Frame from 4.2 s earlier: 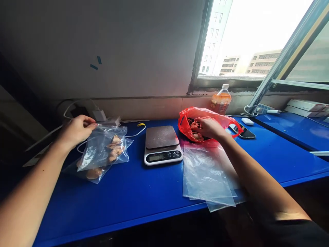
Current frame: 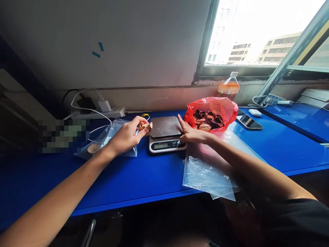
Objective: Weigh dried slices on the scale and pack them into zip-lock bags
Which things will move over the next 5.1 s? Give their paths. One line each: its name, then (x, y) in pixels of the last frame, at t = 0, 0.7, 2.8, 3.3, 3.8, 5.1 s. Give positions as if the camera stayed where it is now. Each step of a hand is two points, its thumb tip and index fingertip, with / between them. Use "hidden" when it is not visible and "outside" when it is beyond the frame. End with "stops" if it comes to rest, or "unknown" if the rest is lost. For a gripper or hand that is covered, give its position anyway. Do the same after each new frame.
pale tan dried slice: (147, 127) (150, 130) (137, 117) (163, 126) (160, 125) (160, 125)
left hand: (150, 129)/(148, 125) (147, 130)/(153, 126) (135, 123)/(139, 116) (160, 130)/(165, 122) (136, 124)/(136, 122) (137, 126)/(139, 127)
right hand: (180, 140)/(173, 116) (182, 142)/(177, 116) (178, 141)/(174, 127) (179, 143)/(177, 136) (206, 119)/(207, 122) (197, 117)/(195, 116)

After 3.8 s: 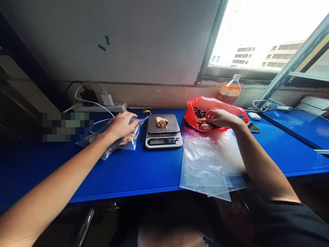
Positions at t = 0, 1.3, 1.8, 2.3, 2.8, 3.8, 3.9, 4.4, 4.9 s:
orange-brown dried slice: hidden hidden hidden hidden hidden (211, 113) (211, 112) (194, 113) (174, 121)
left hand: (137, 121)/(137, 119) (138, 123)/(139, 124) (138, 123)/(140, 125) (139, 124)/(142, 125) stops
right hand: (206, 120)/(207, 123) (197, 118)/(195, 116) (208, 107)/(204, 106) (199, 108)/(195, 106) (215, 101)/(213, 99) (213, 118)/(209, 117) (214, 116)/(209, 114) (193, 110)/(193, 109) (175, 121)/(176, 119)

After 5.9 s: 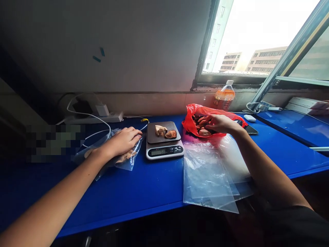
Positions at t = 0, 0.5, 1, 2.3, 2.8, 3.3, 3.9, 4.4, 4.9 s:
dark dried slice: hidden hidden (206, 123) (167, 126) (167, 126) (167, 126) (169, 124) (216, 109) hidden
left hand: (140, 134)/(141, 134) outside outside (139, 134)/(140, 138) stops

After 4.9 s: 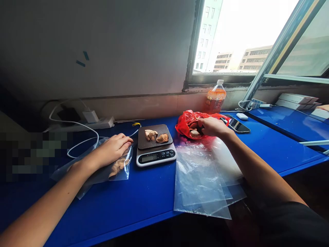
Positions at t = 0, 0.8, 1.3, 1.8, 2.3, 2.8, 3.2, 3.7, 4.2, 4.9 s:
dark curled dried slice: hidden (161, 130) (161, 131) (161, 131) (161, 131) (161, 131) (161, 131) (173, 116) (204, 127) hidden
right hand: (201, 129)/(199, 128) (162, 126)/(160, 129) (182, 142)/(179, 141) (183, 151)/(184, 152) (181, 150)/(185, 151) (188, 149)/(183, 149) (166, 131)/(164, 125) (176, 115)/(170, 111) (209, 120)/(205, 120) (209, 132)/(210, 135)

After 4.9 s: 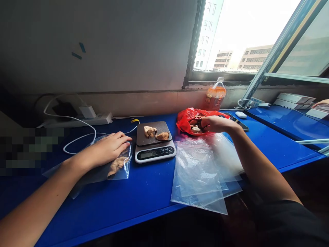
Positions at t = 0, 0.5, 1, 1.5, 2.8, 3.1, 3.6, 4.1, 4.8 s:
small brown dried slice: hidden hidden (202, 116) (162, 124) (159, 129) (159, 129) (159, 129) (199, 112) hidden

